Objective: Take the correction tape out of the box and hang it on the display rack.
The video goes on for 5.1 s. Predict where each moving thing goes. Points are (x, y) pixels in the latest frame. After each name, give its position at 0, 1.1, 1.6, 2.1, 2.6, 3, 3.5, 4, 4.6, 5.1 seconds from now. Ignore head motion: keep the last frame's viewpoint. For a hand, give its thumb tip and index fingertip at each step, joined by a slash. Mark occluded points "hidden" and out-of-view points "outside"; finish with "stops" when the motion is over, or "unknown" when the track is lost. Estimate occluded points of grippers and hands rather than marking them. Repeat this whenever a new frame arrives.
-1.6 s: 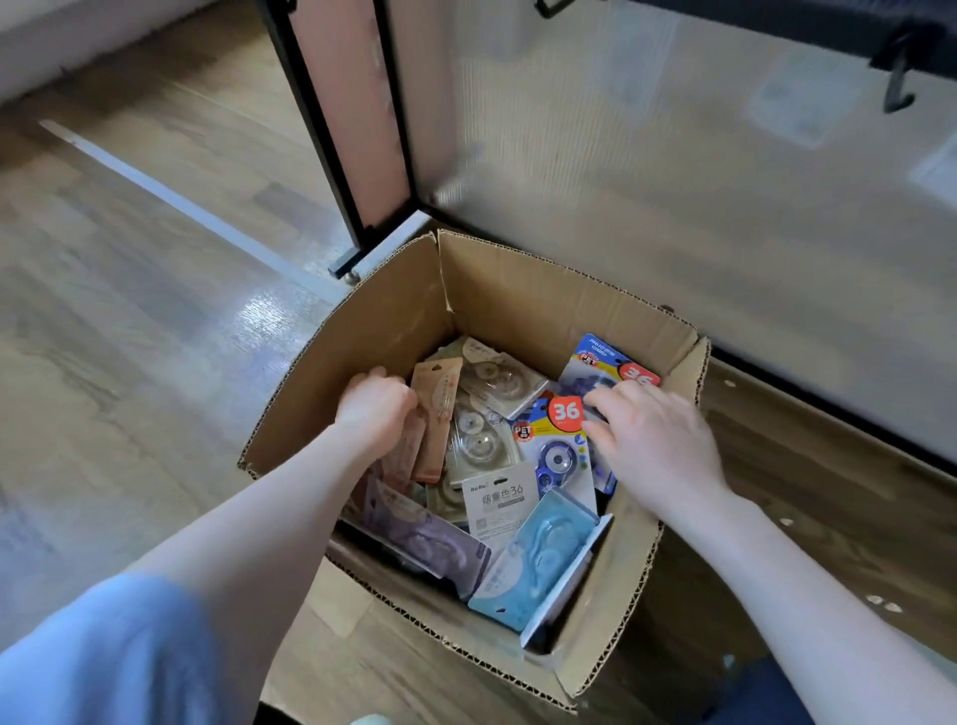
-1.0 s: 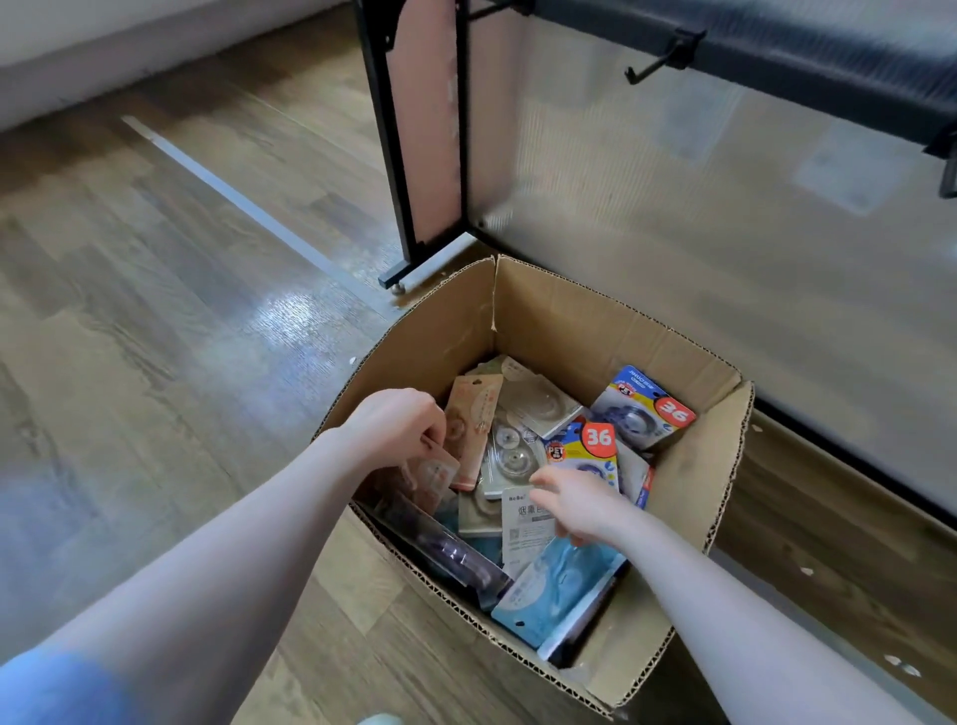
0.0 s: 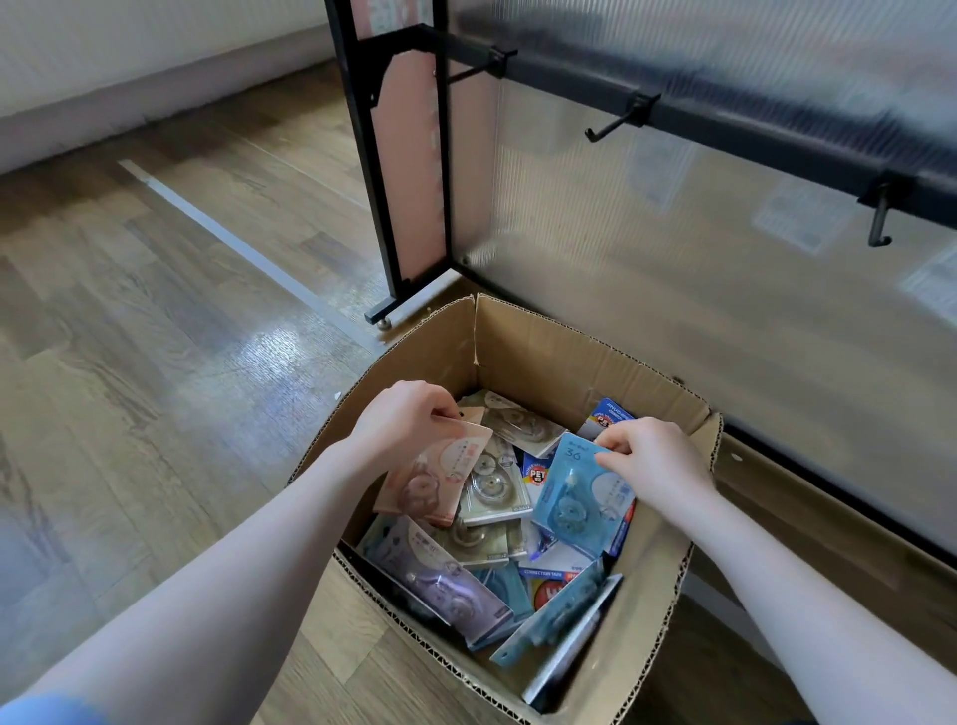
pink correction tape pack: (432, 471) outside hidden hidden hidden hidden outside outside outside outside
light blue correction tape pack: (583, 496) outside hidden hidden hidden hidden outside outside outside hidden
left hand: (468, 421)/(455, 420) outside unknown
right hand: (598, 448)/(591, 449) outside unknown

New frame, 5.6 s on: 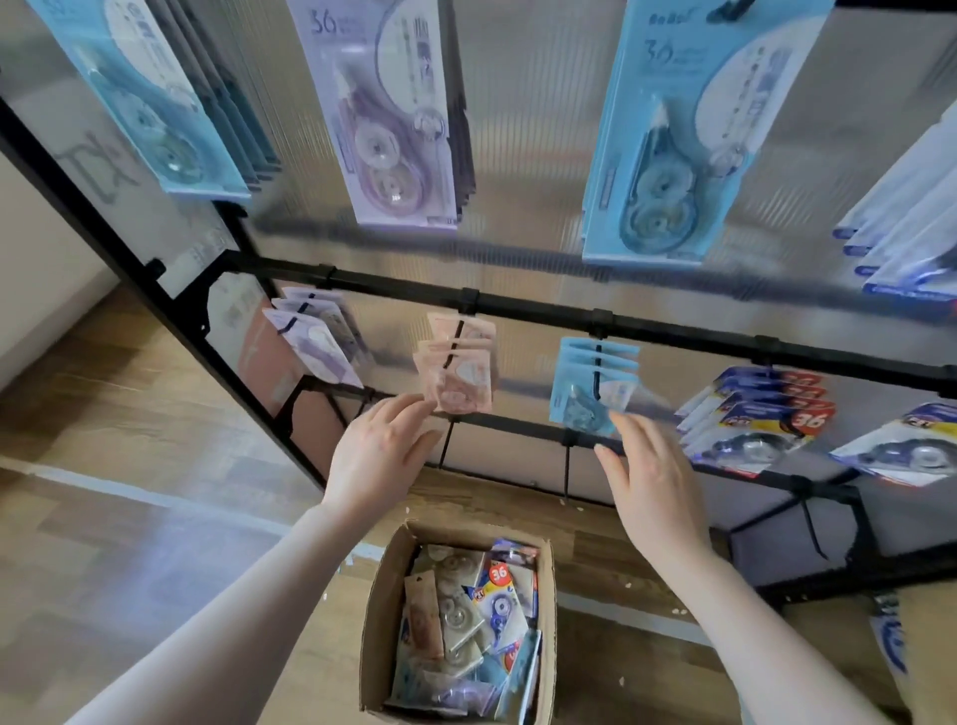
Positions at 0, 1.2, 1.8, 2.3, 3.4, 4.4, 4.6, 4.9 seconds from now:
purple correction tape pack: (449, 691) (449, 691) (453, 707) (451, 688) (437, 670) (376, 483) (339, 446) (298, 402)
pink correction tape pack: (425, 613) (425, 613) (425, 613) (425, 613) (435, 588) (462, 474) (436, 443) (423, 417)
left hand: (433, 428)/(428, 410) (449, 665)/(430, 651) (419, 704)/(420, 694) (428, 664)/(425, 666) (423, 639)/(421, 638) (355, 461)/(351, 468) (315, 416)/(316, 423) (273, 369)/(280, 377)
right hand: (600, 449)/(615, 416) (495, 594)/(497, 575) (498, 596)/(500, 581) (456, 576)/(458, 564) (449, 557)/(449, 563) (475, 453)/(468, 454) (449, 419)/(447, 416) (437, 403)/(434, 391)

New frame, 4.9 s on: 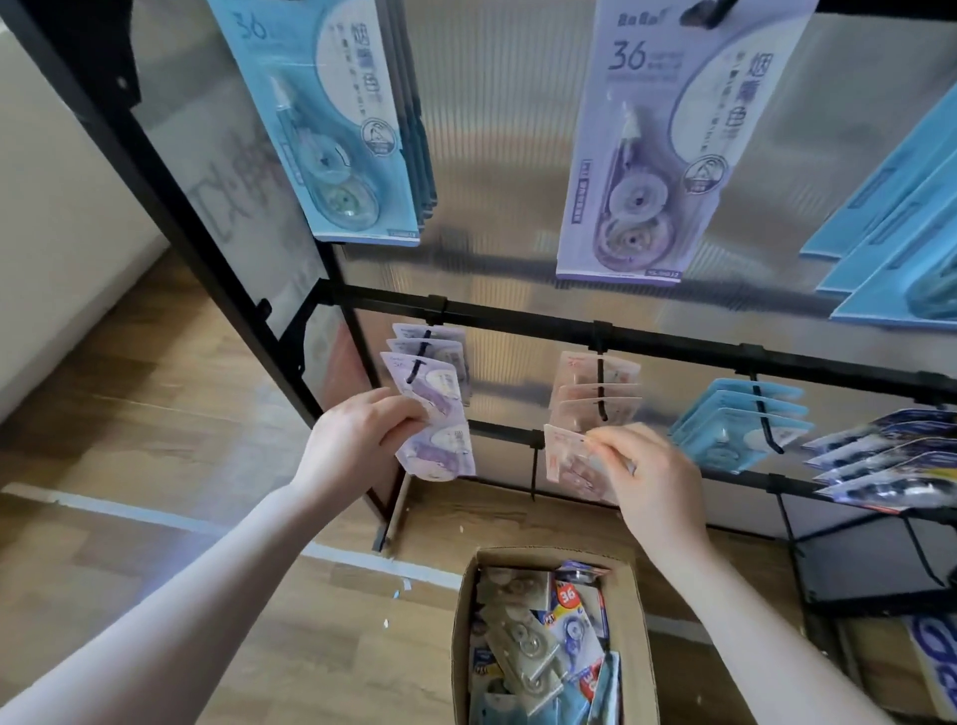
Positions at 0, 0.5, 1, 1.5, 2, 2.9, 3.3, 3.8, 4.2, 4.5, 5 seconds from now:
purple correction tape pack: (437, 448) (439, 420) (422, 412) (423, 397) (427, 397) (405, 385) (405, 385) (405, 385) hidden hidden hidden
pink correction tape pack: (580, 463) (595, 443) (588, 454) (588, 431) (585, 426) (578, 415) (578, 415) (578, 415) hidden hidden hidden
left hand: (420, 417)/(416, 422) (424, 384)/(423, 389) (404, 378)/(403, 379) (410, 365)/(413, 367) (401, 367)/(409, 362) (474, 504)/(453, 453) (582, 586)/(546, 527) (542, 635)/(518, 588) (522, 663)/(501, 627) (515, 671)/(497, 635) (484, 721)/(495, 690)
right hand: (595, 448)/(591, 435) (606, 426)/(603, 411) (610, 432)/(599, 408) (607, 424)/(592, 391) (625, 410)/(617, 386) (667, 502)/(678, 452) (721, 557)/(720, 506) (639, 602)/(639, 564) (585, 601)/(585, 570) (576, 609)/(573, 580) (582, 613)/(580, 585)

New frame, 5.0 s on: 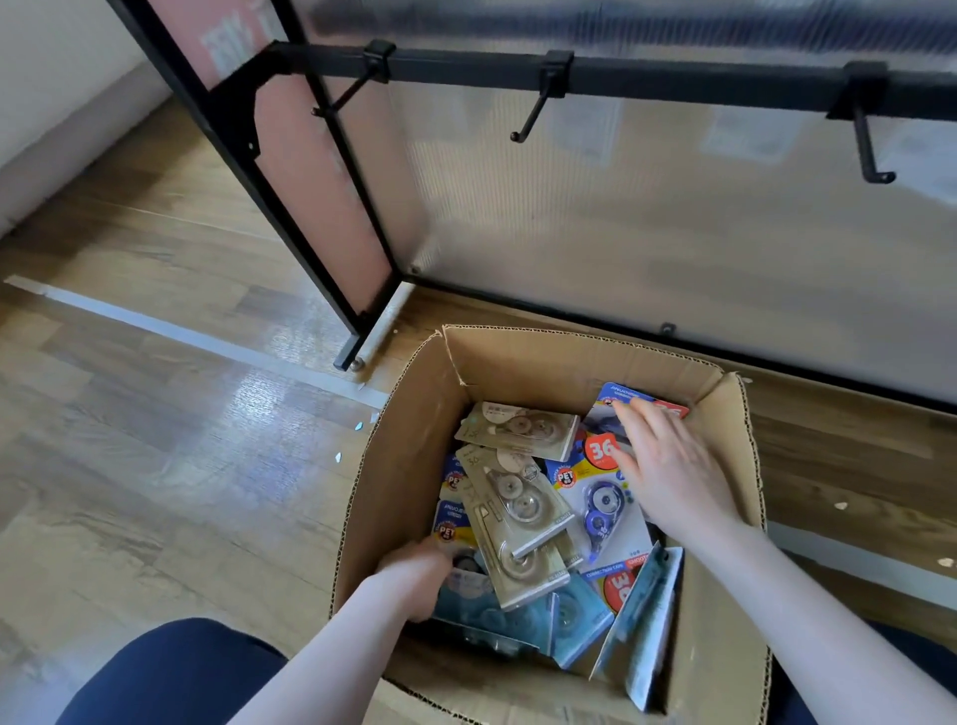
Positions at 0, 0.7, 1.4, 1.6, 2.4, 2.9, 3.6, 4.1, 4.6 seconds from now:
light blue correction tape pack: (490, 613) (483, 624) (514, 602) (517, 599) (511, 585) (512, 584) (507, 578) (499, 502) (580, 200)
blue and white PET 36 correction tape pack: (601, 505) (601, 505) (601, 505) (601, 505) (606, 502) (601, 493) (607, 516) (632, 445) outside
left hand: (424, 594)/(457, 560) (429, 587)/(429, 578) (487, 560)/(488, 546) (498, 552)/(493, 544) (495, 521)/(485, 531) (494, 516)/(485, 525) (494, 516)/(492, 515) (487, 454)/(496, 444) (571, 6)/(569, 47)
right hand: (618, 461)/(621, 413) (613, 455)/(619, 411) (614, 454)/(620, 409) (620, 454)/(632, 411) (614, 528)/(637, 492) (596, 469)/(592, 443) (597, 457)/(590, 450) (636, 403)/(635, 408) outside

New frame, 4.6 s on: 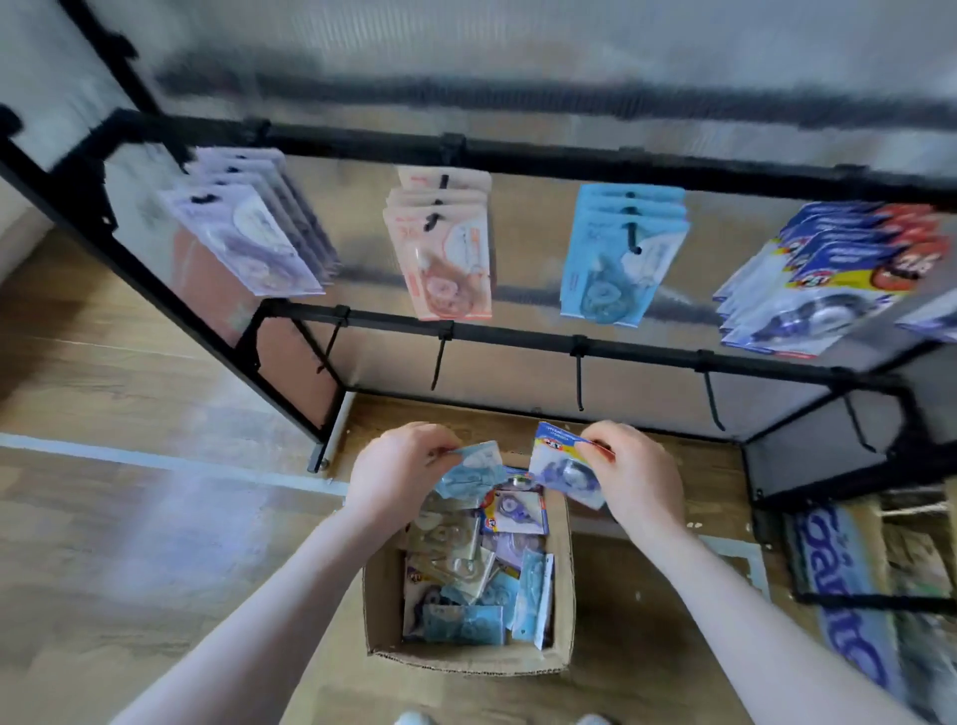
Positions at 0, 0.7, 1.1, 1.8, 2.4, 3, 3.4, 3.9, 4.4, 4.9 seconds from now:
light blue correction tape pack: (470, 471) (704, 360) (904, 365) (841, 331) (681, 293) (646, 282) (643, 282) (650, 274) (663, 256) (663, 256)
blue and white PET 36 correction tape pack: (568, 465) (953, 398) outside outside outside outside outside outside outside outside
left hand: (459, 444)/(459, 439) (715, 301)/(708, 294) (932, 315)/(923, 306) (867, 280)/(860, 273) (688, 249)/(682, 238) (644, 240)/(641, 230) (643, 223)/(639, 220) (625, 217)/(640, 213) (827, 258)/(789, 252) (854, 294)/(847, 275)
right hand: (581, 436)/(584, 439) (953, 376)/(949, 378) outside outside outside outside outside outside outside outside

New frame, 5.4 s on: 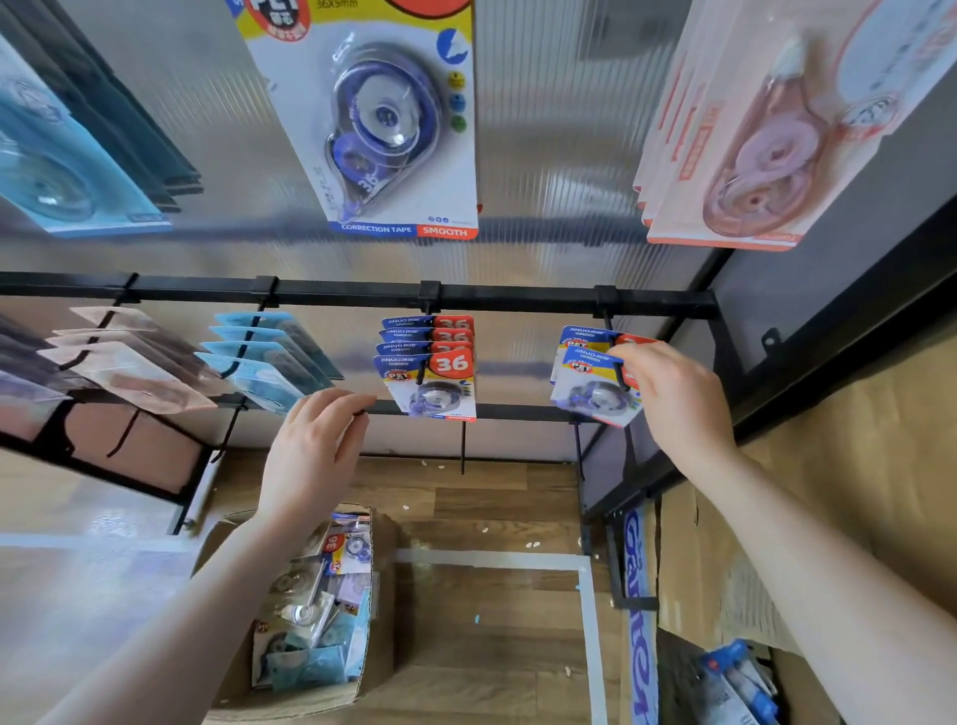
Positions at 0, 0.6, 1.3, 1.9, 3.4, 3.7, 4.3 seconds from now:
blue and white PET 36 correction tape pack: (597, 387) (567, 382) (482, 406) hidden hidden hidden hidden
blue and white PET 36 correction tape pack: (351, 522) (351, 522) (351, 522) (351, 522) (344, 537) (342, 536) (323, 529)
beige correction tape pack: (298, 582) (298, 582) (298, 582) (298, 582) (304, 594) (289, 599) (275, 585)
left hand: (360, 415)/(366, 400) (288, 448)/(295, 431) (90, 562)/(122, 547) (203, 628)/(207, 612) (291, 587)/(260, 577) (262, 587)/(257, 581) (243, 581)/(249, 576)
right hand: (618, 372)/(618, 352) (604, 368)/(607, 353) (305, 524)/(328, 501) (307, 564)/(308, 549) (358, 526)/(353, 519) (354, 528)/(352, 522) (332, 517)/(334, 517)

